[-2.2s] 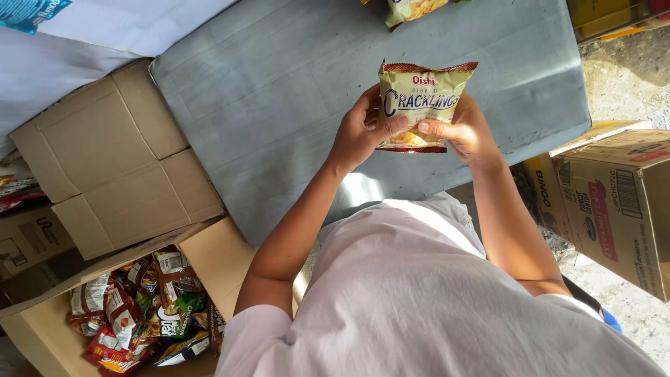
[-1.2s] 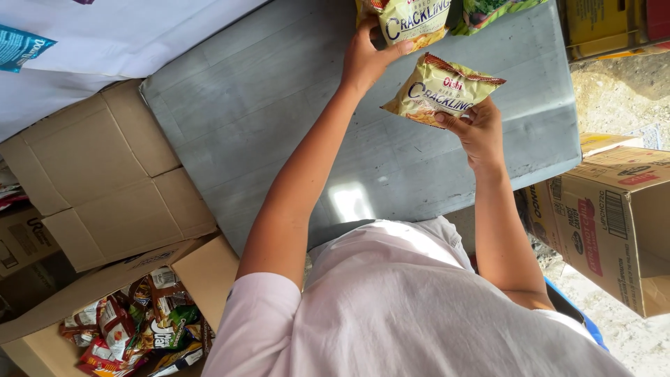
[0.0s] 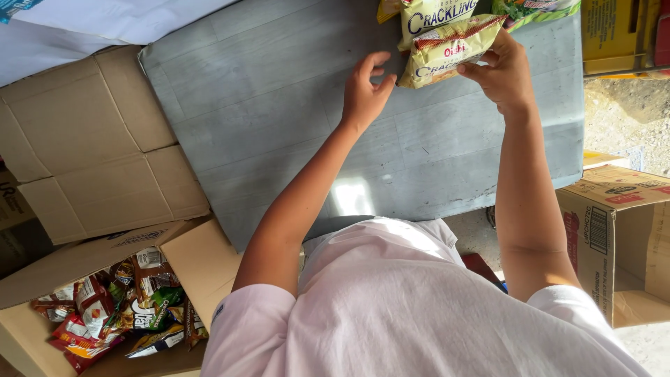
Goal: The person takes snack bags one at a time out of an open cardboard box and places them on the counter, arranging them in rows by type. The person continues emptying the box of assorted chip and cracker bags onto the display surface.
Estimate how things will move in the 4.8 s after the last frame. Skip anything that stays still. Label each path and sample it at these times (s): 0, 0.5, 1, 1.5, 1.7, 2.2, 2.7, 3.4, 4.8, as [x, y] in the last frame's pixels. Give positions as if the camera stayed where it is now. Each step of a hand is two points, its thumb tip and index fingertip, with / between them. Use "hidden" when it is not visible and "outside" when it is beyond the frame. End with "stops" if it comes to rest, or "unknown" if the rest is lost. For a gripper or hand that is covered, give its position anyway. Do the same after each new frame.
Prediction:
cream Oishi Crackling bag: [448, 52] [452, 36] [430, 18] stops
brown Mang Juan chicharron bag: [155, 272] [155, 272] [155, 272] [155, 272] [155, 272] [155, 272] [155, 272] [155, 272] [131, 284]
left hand: [394, 77]/[388, 55] [359, 130]/[353, 113] [313, 166]/[311, 159] [269, 212]/[267, 205] [244, 224]/[242, 216] [177, 260]/[172, 254] [200, 285]/[171, 284] [198, 282]/[185, 277] [142, 288]/[144, 292]
right hand: [458, 67]/[465, 37] [460, 57]/[469, 27] [477, 72]/[491, 55] [364, 153]/[363, 138] [316, 178]/[314, 168] [274, 210]/[270, 205] [245, 239]/[244, 235] [230, 255]/[231, 251] [232, 255]/[234, 249]

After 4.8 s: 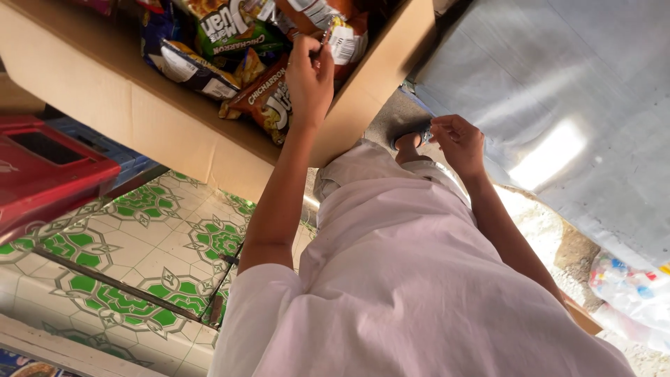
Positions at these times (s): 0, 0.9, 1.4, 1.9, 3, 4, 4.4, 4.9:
brown Mang Juan chicharron bag: [327, 26] [553, 165] [624, 202] outside outside outside outside outside
left hand: [328, 46]/[319, 51] [535, 215]/[524, 211] [571, 247]/[567, 244] outside outside outside outside outside
right hand: [436, 126]/[435, 123] [614, 181]/[570, 150] [654, 211]/[651, 195] outside outside outside/[650, 179] stops

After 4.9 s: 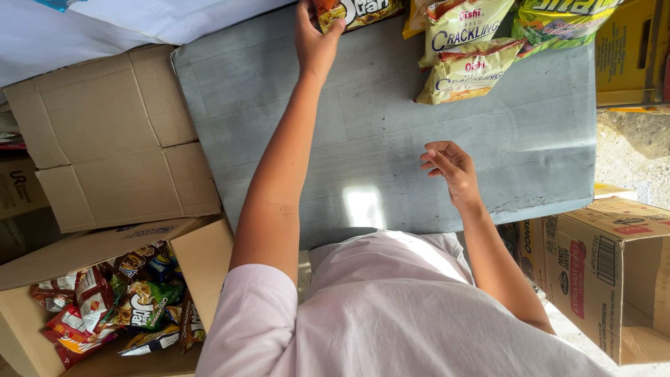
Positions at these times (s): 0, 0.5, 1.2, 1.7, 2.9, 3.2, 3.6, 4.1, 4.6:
brown Mang Juan chicharron bag: [170, 268] [170, 268] [170, 268] [170, 268] [170, 268] [170, 268] [170, 268] [170, 268] [176, 252]
left hand: [342, 19]/outside [405, 31]/[416, 30] [409, 19]/[426, 19] [356, 134]/[360, 133] [197, 285]/[198, 277] [170, 308]/[158, 308] [156, 330]/[149, 331] [179, 267]/[177, 265] [189, 250]/[188, 247]
right hand: [431, 150]/[427, 148] [431, 149]/[425, 147] [436, 150]/[431, 148] [431, 149]/[426, 146] [270, 235]/[273, 228] [249, 248]/[253, 240] [232, 257]/[235, 249] [227, 262]/[230, 254] [227, 265]/[231, 257]

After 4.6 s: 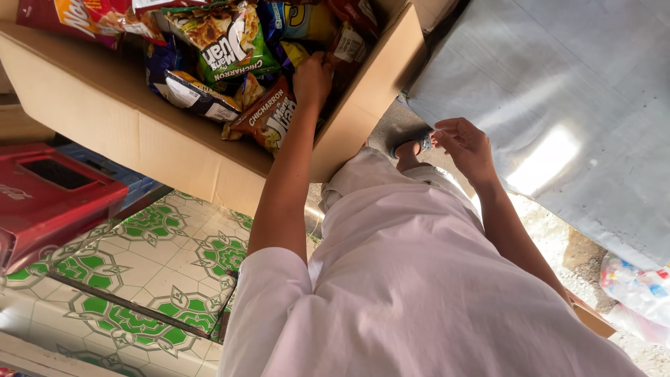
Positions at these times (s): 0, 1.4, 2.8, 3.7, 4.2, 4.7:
brown Mang Juan chicharron bag: [345, 54] [564, 133] [655, 211] outside outside outside
left hand: [329, 64]/[324, 58] [511, 165]/[530, 155] [665, 215]/[661, 174] outside outside outside
right hand: [438, 133]/[438, 127] [586, 150]/[535, 130] [667, 227]/[669, 198] outside outside outside

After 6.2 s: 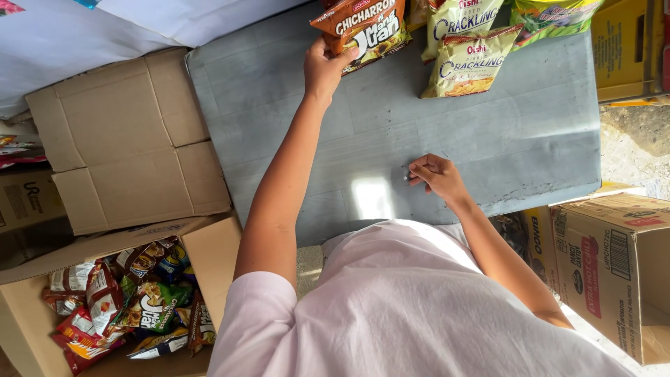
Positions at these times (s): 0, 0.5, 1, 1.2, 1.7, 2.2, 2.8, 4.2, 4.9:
brown Mang Juan chicharron bag: [366, 28] [370, 26] [371, 24] [369, 24] [368, 26] [369, 34] [370, 25] [360, 7] [360, 7]
left hand: [357, 48]/[348, 37] [358, 44]/[351, 31] [359, 37]/[350, 26] [359, 37]/[349, 26] [357, 42]/[346, 28] [351, 48]/[339, 36] [350, 42]/[335, 30] [341, 64]/[324, 44] [290, 193]/[284, 186]
right hand: [412, 165]/[413, 169] [414, 162]/[413, 164] [414, 160]/[414, 164] [413, 160]/[413, 164] [413, 159]/[413, 163] [412, 155]/[412, 160] [387, 90]/[405, 58] [378, 59]/[401, 24] [335, 161]/[337, 142]

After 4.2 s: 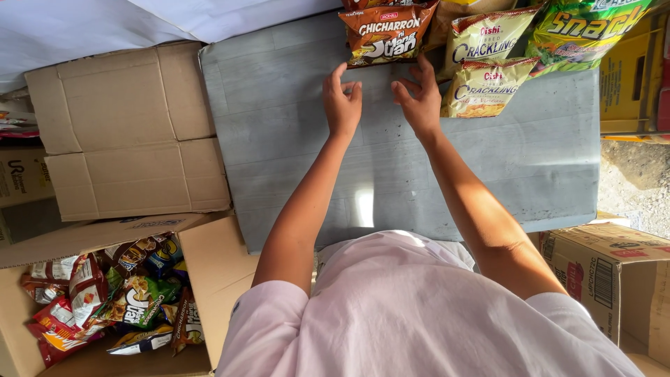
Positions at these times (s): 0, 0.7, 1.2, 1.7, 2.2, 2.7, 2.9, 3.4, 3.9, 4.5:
brown Mang Juan chicharron bag: [187, 319] [187, 319] [187, 319] [187, 319] [187, 319] [187, 319] [217, 340] [206, 353] [139, 374] [158, 361]
left hand: [358, 84]/[345, 64] [295, 204]/[290, 197] [224, 300]/[215, 297] [223, 352]/[198, 356] [231, 360]/[216, 360] [225, 367]/[213, 365] [224, 368]/[212, 365] [222, 365]/[210, 362] [195, 373]/[176, 373] [165, 375]/outside
right hand: [396, 84]/[421, 54] [346, 178]/[348, 159] [271, 245]/[269, 237] [237, 295]/[237, 291] [190, 334]/[191, 329] [201, 324]/[198, 317] [207, 316]/[202, 315] [198, 327]/[199, 325] [144, 344]/[147, 340] [178, 331]/[185, 329]

